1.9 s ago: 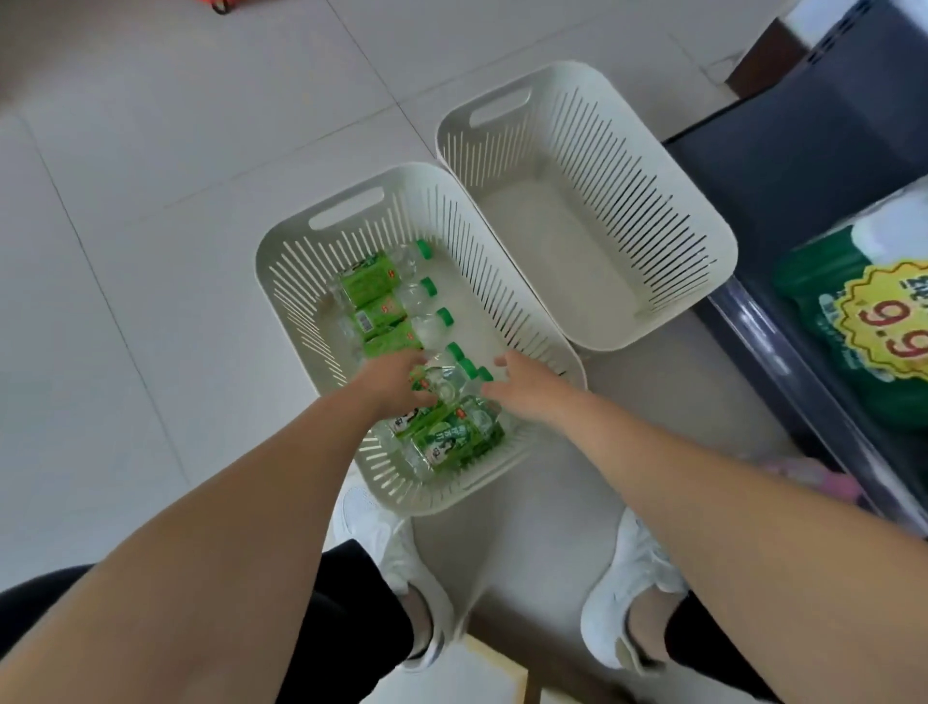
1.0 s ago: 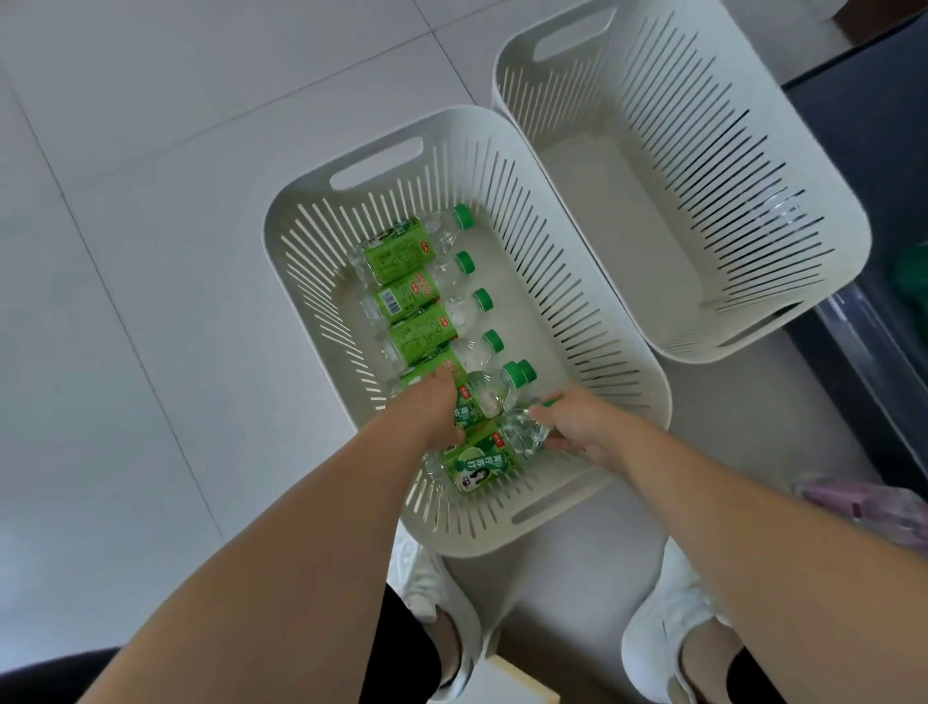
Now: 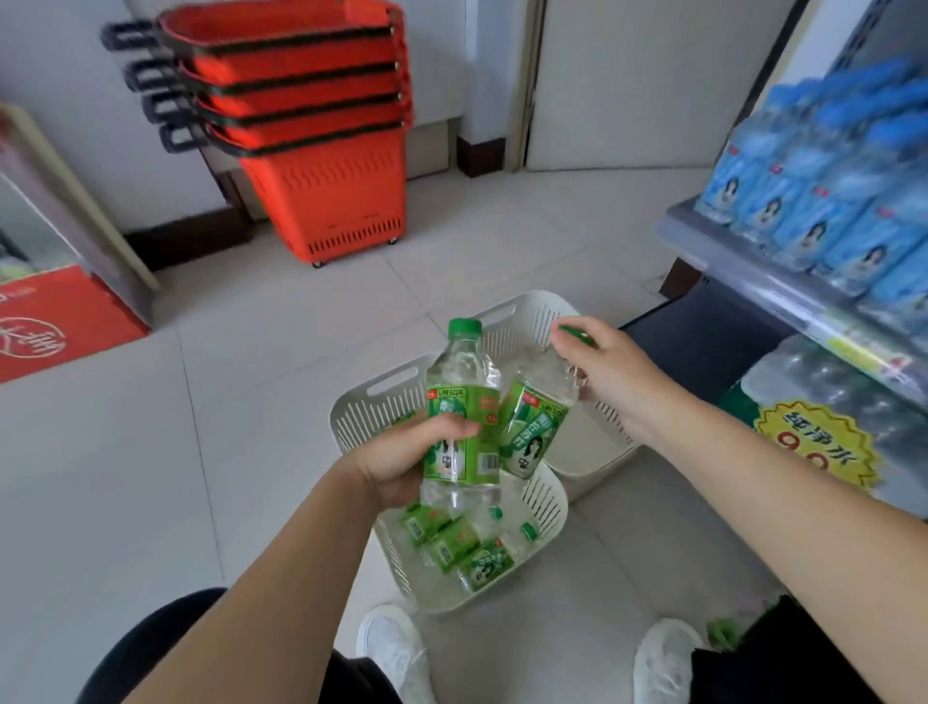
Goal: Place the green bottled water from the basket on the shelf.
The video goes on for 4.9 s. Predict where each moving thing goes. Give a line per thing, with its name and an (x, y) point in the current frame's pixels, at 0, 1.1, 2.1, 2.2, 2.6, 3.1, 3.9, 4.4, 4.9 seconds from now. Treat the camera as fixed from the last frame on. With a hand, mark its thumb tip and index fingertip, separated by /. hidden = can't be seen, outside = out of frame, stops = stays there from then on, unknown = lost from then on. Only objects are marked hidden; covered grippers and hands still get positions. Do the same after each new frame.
green-label water bottle: (463, 421) (496, 48) hidden hidden hidden hidden hidden hidden hidden
green-label water bottle: (538, 411) (639, 45) hidden hidden hidden hidden hidden hidden hidden
left hand: (489, 447)/(500, 428) (530, 75)/(512, 107) unknown
right hand: (544, 327)/(542, 320) (611, 74)/(650, 10) unknown

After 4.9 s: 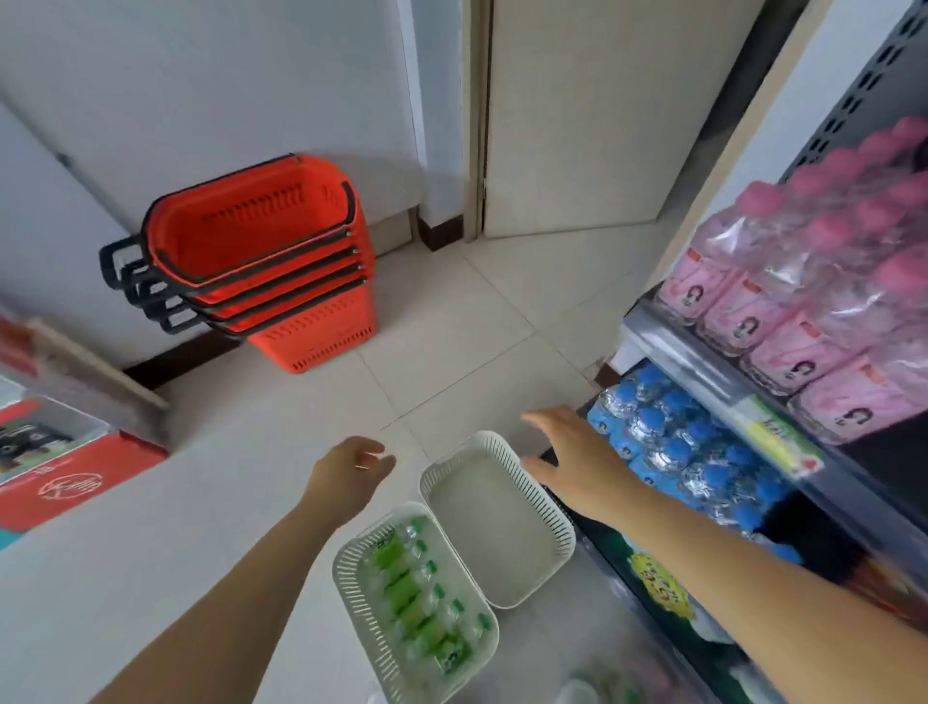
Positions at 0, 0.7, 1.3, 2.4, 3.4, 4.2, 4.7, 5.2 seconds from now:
green-label water bottle: (416, 613) (416, 613) (416, 613) (417, 610) (400, 564) (390, 588) (380, 581) (372, 573)
green-label water bottle: (432, 631) (432, 631) (432, 631) (425, 636) (411, 617) (416, 617) (409, 599) (402, 582)
left hand: (392, 456)/(384, 450) (391, 592)/(388, 584) (415, 638)/(409, 613) (433, 625)/(427, 592) (416, 567)/(410, 550) (389, 576)/(409, 580) unknown
right hand: (520, 454)/(519, 409) (454, 588)/(452, 557) (454, 649)/(451, 615) (445, 609)/(443, 604) (427, 592)/(441, 581) (423, 571)/(420, 560) unknown

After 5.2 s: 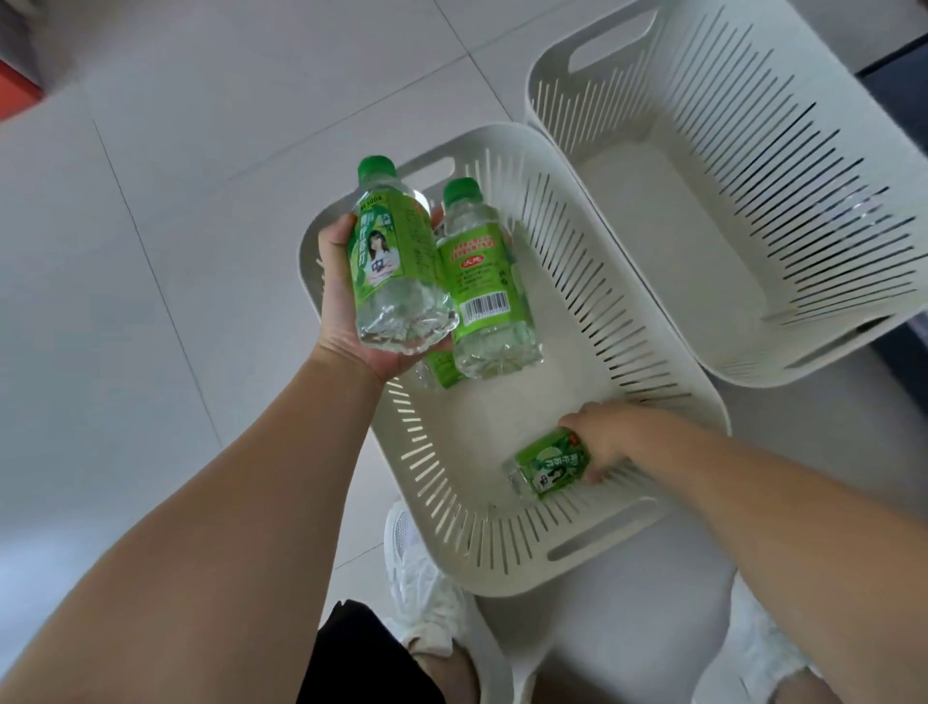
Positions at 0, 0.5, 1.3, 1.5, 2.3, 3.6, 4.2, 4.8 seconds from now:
green-label water bottle: (396, 258) (392, 256) (304, 277) (294, 294) hidden hidden hidden hidden
green-label water bottle: (483, 280) (483, 279) (485, 315) (611, 350) hidden hidden hidden hidden
green-label water bottle: (557, 460) (547, 467) outside hidden hidden hidden hidden hidden
left hand: (374, 205)/(446, 215) (364, 203)/(446, 215) (223, 154)/(397, 181) (118, 27)/(471, 71) unknown
right hand: (582, 481)/(564, 427) (576, 479)/(583, 429) outside unknown

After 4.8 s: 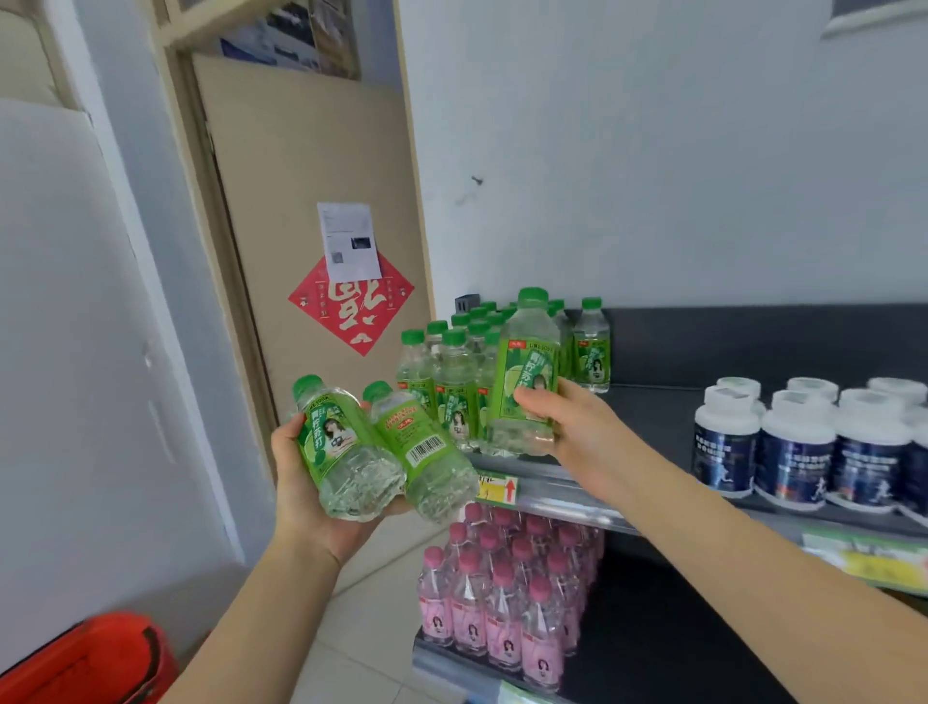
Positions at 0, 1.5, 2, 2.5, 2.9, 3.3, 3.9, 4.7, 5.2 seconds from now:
green-label water bottle: (342, 449) (393, 401) (407, 402) (408, 420) (405, 407) (424, 409) (449, 410) (563, 387) (572, 379)
green-label water bottle: (419, 451) (457, 410) (472, 416) (541, 367) (587, 384) (577, 374) (577, 366) (584, 338) hidden
green-label water bottle: (525, 373) (587, 351) (583, 322) (583, 322) (583, 322) (583, 322) (583, 322) hidden hidden
left hand: (315, 405)/(371, 402) (367, 367)/(415, 363) (386, 367)/(445, 364) (390, 384)/(438, 388) (390, 378)/(434, 379) (417, 378)/(453, 378) (454, 391)/(474, 388) (565, 391)/(556, 357) (477, 441)/(472, 409)
right hand: (507, 392)/(510, 382) (580, 378)/(608, 375) (470, 420)/(463, 405) (514, 403)/(540, 362) (553, 409)/(613, 355) (561, 404)/(600, 385) (572, 381)/(604, 370) (550, 423)/(563, 371) (555, 401)/(589, 371)

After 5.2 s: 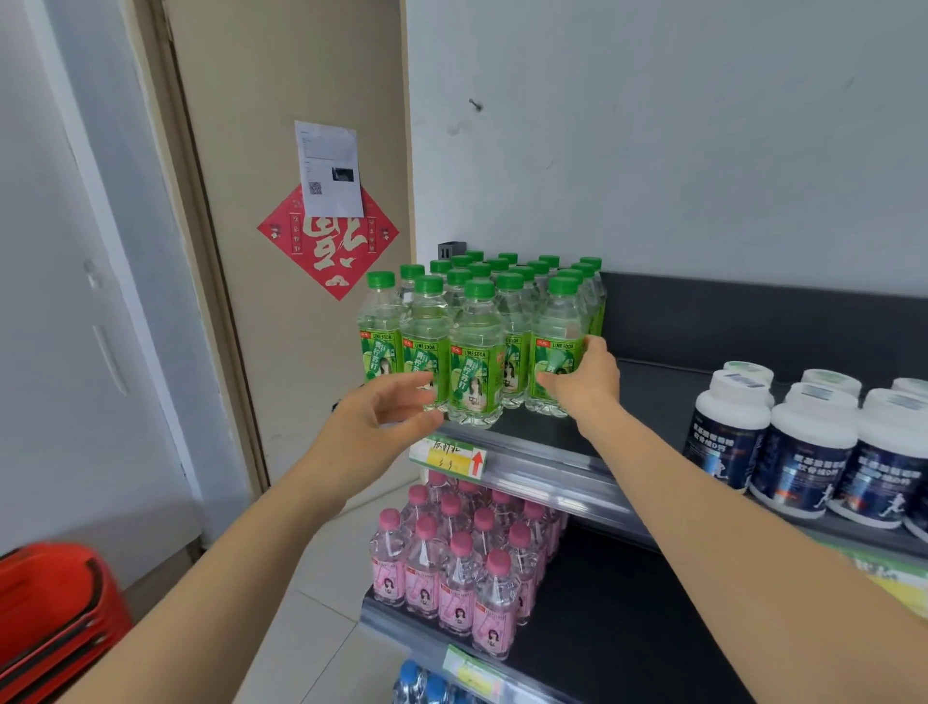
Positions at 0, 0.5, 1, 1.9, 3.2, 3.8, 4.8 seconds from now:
left hand: (441, 411)/(438, 373) (414, 437)/(415, 404) (307, 596)/(310, 563) outside outside outside outside
right hand: (535, 371)/(577, 341) (531, 374)/(582, 341) (375, 575)/(372, 520) outside outside outside outside

